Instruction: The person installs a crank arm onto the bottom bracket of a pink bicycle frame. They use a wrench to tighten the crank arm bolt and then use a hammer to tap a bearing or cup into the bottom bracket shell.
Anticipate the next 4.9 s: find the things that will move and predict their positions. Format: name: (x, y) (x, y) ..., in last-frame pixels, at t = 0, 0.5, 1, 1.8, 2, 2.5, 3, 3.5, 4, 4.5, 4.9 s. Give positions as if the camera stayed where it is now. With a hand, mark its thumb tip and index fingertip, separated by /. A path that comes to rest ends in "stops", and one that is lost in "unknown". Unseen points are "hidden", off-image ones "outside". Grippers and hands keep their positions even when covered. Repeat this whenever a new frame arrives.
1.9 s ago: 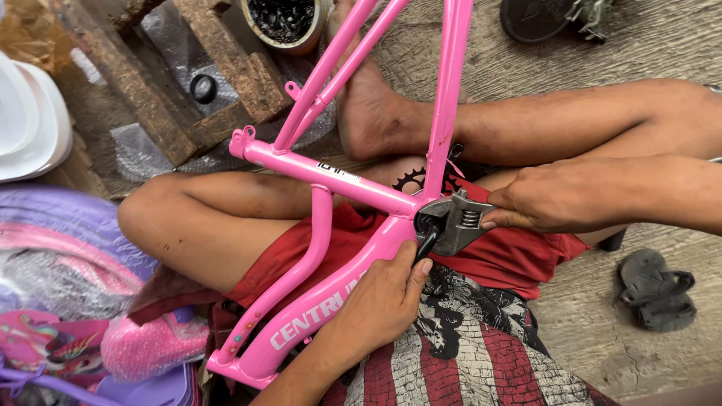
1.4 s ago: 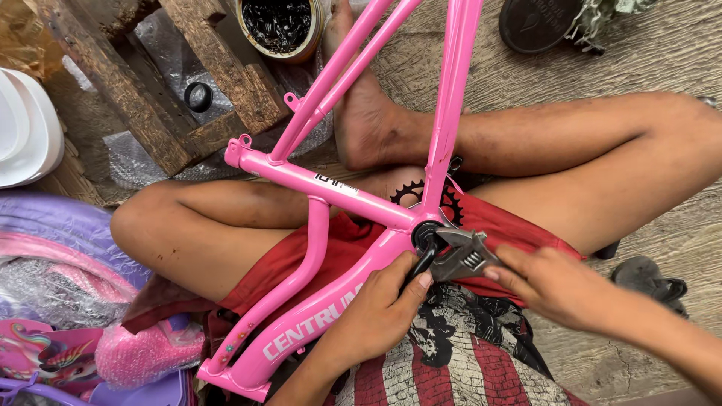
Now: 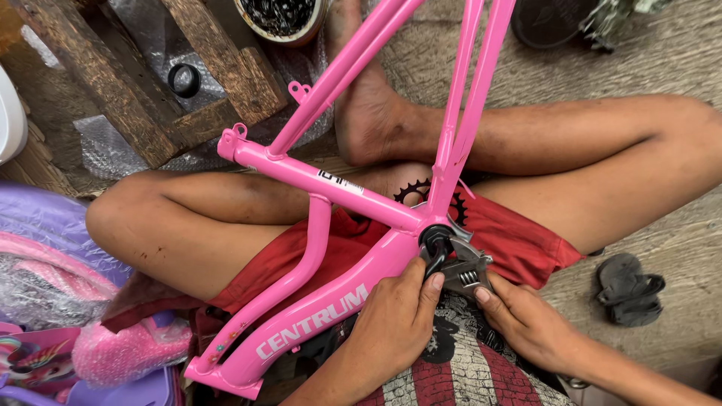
hot pink bicycle frame: (367, 203) (364, 205) (364, 205) (367, 205) (366, 203) (366, 202) (366, 198) (379, 171) (356, 166) (376, 138) (404, 168)
black crank with chainring: (431, 212) (429, 214) (430, 213) (433, 212) (433, 212) (434, 209) (430, 212) (446, 206) (438, 211) (452, 215) (463, 218)
adjustable wrench: (476, 282) (458, 286) (471, 275) (486, 254) (489, 245) (487, 228) (497, 236) (486, 206) (470, 163) (445, 97) (540, 94)
left hand: (438, 276)/(427, 281) (429, 296)/(407, 294) (436, 284)/(419, 291) (441, 286)/(421, 292) (440, 285)/(421, 291) (442, 283)/(419, 287) (447, 287)/(426, 286) (474, 251)/(440, 215) (362, 181)/(334, 168) (384, 163)/(374, 160) (402, 188)/(395, 172)
right hand: (477, 295)/(462, 288) (458, 296)/(447, 300) (470, 284)/(467, 291) (489, 267)/(501, 266) (500, 257)/(511, 256) (493, 237)/(509, 229) (508, 243)/(518, 235) (410, 147)/(403, 137) (312, 108)/(311, 91) (339, 81)/(332, 68) (490, 24)/(451, 25)

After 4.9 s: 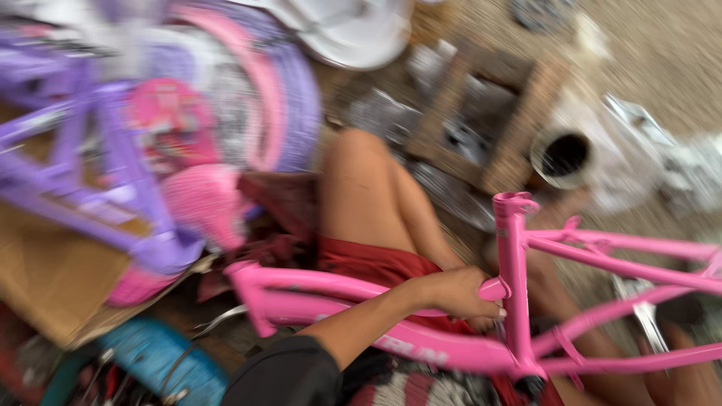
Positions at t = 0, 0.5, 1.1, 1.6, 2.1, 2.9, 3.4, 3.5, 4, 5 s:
hot pink bicycle frame: (517, 310) outside outside outside outside (568, 403) outside outside outside (417, 197)
black crank with chainring: (530, 381) (572, 380) (555, 387) outside (554, 395) (678, 370) (665, 399) (662, 385) (574, 357) (455, 182)
left hand: (506, 320)/(501, 306) outside outside outside outside (495, 405)/(500, 398) outside outside outside/(501, 396) (402, 172)/(403, 167)
right hand: (668, 292)/(619, 269) outside outside/(634, 378) outside (660, 401)/outside outside (549, 328)/(520, 280) (531, 274)/(513, 246) (640, 333)/(625, 360) (527, 271)/(523, 259)

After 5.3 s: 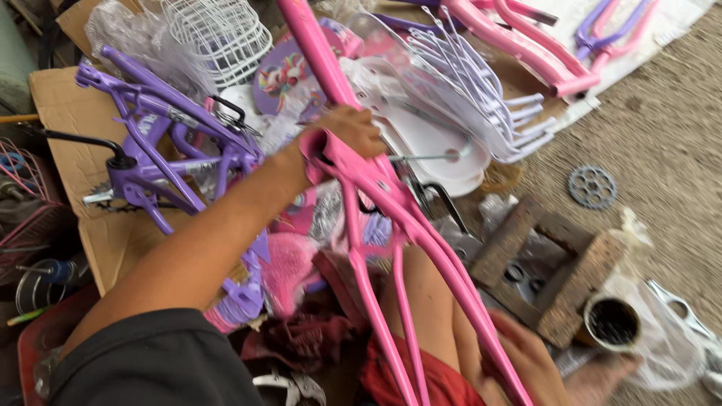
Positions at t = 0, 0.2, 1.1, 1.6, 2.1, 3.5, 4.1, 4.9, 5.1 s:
hot pink bicycle frame: (367, 175) (323, 128) (301, 124) (307, 85) (306, 122) stops
black crank with chainring: (423, 197) (371, 146) (336, 153) (340, 150) stops
light pink bicycle frame: (519, 39) (519, 39) (519, 39) (519, 39) (519, 39) outside (620, 68) (579, 296) (539, 278)
left hand: (369, 158)/(368, 153) (310, 102)/(313, 95) (279, 99)/(274, 77) (373, 150)/(360, 121) (536, 194)/(525, 181) outside outside (447, 138)/(451, 141) (419, 141)/(410, 152)
right hand: (490, 352)/(487, 322) (435, 240)/(420, 236) (350, 219)/(344, 219) (421, 263)/(408, 254) (553, 231)/(547, 222) (603, 284)/(601, 265) (705, 250)/outside (694, 396)/(685, 353) (633, 340)/(632, 312)

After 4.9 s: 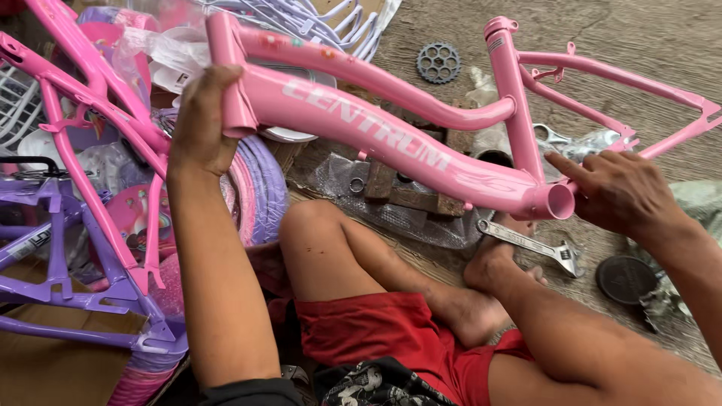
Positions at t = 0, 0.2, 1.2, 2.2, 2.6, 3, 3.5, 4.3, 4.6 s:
light pink bicycle frame: (451, 158) (423, 160) (418, 155) (416, 157) (418, 152) (418, 152) (411, 157) (403, 156) (404, 157)
black bearing cup: hidden hidden hidden (398, 199) (342, 174) (325, 149) (361, 180) hidden hidden
left hand: (231, 62)/(244, 65) (231, 85)/(236, 102) (405, 184)/(407, 173) (398, 207)/(399, 186) (336, 137)/(342, 155) (342, 124)/(338, 132) (369, 172)/(371, 169) (468, 142)/(462, 146) (469, 135)/(462, 141)
right hand: (573, 190)/(554, 158) (517, 171)/(506, 148) (489, 141)/(485, 138) (499, 166)/(498, 135) (491, 129)/(483, 101) (455, 96)/(467, 89) (472, 143)/(488, 146) (475, 155)/(483, 152) (475, 153)/(483, 153)

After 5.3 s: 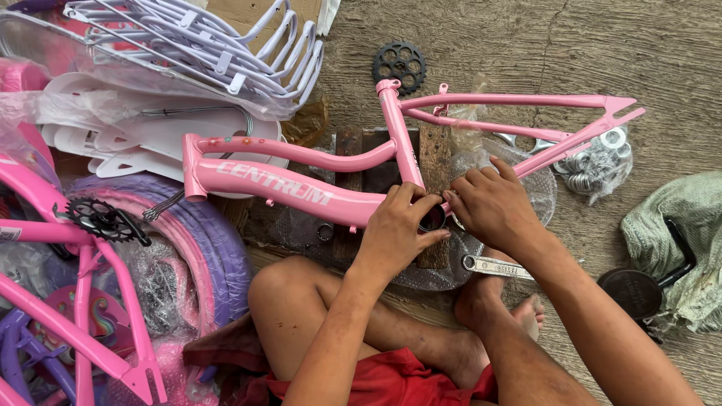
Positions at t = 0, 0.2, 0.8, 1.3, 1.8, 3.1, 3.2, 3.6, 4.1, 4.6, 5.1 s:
light pink bicycle frame: (372, 201) (370, 202) (369, 204) (360, 205) (362, 210) (366, 191) (368, 185) (360, 209) (370, 211) (381, 202) (380, 202)
black bearing cup: (431, 217) (430, 218) hidden hidden (432, 227) (422, 239) (416, 238) (427, 237) (432, 234) (438, 231) (437, 230)
claw hammer: hidden hidden hidden hidden outside outside outside outside (675, 351) (548, 295) (530, 255)
left hand: (446, 237)/(438, 198) (447, 239)/(437, 199) (539, 129)/(487, 64) (553, 56)/outside (509, 68)/(441, 3) (456, 234)/(453, 212) (445, 239)/(442, 219) (454, 255)/(436, 215) (455, 253)/(435, 210) (447, 257)/(425, 214) (445, 254)/(422, 213)
right hand: (450, 196)/(459, 192) (449, 196)/(458, 193) (444, 200)/(455, 154) (462, 194)/(469, 165) (464, 189)/(465, 170) (563, 282)/(607, 256) (631, 330)/(675, 320) (516, 217)/(528, 191) (513, 207)/(519, 182) (559, 316)/(551, 305) (535, 270)/(526, 247)

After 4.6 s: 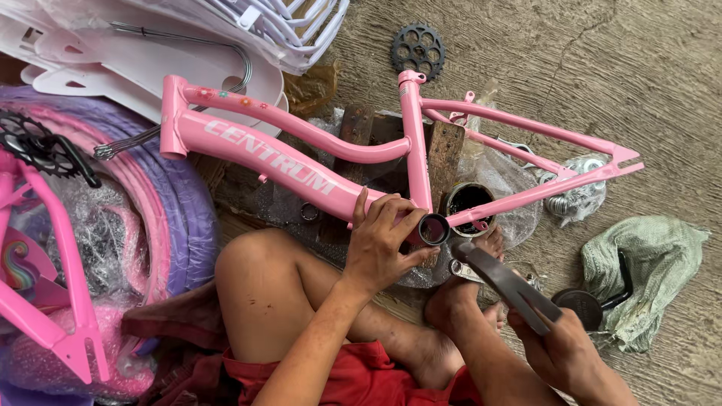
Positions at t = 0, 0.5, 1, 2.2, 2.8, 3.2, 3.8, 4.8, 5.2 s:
claw hammer: (525, 304) (534, 267) (507, 280) (482, 252) (471, 265) (499, 257) (481, 267) (520, 270) (504, 270)
right hand: (519, 324)/(514, 313) (515, 280)/(512, 258) (512, 300)/(505, 280) (486, 269)/(479, 240) (483, 292)/(476, 274) (508, 281)/(504, 253) (484, 290)/(479, 277) (516, 286)/(509, 266) (505, 292)/(500, 281)

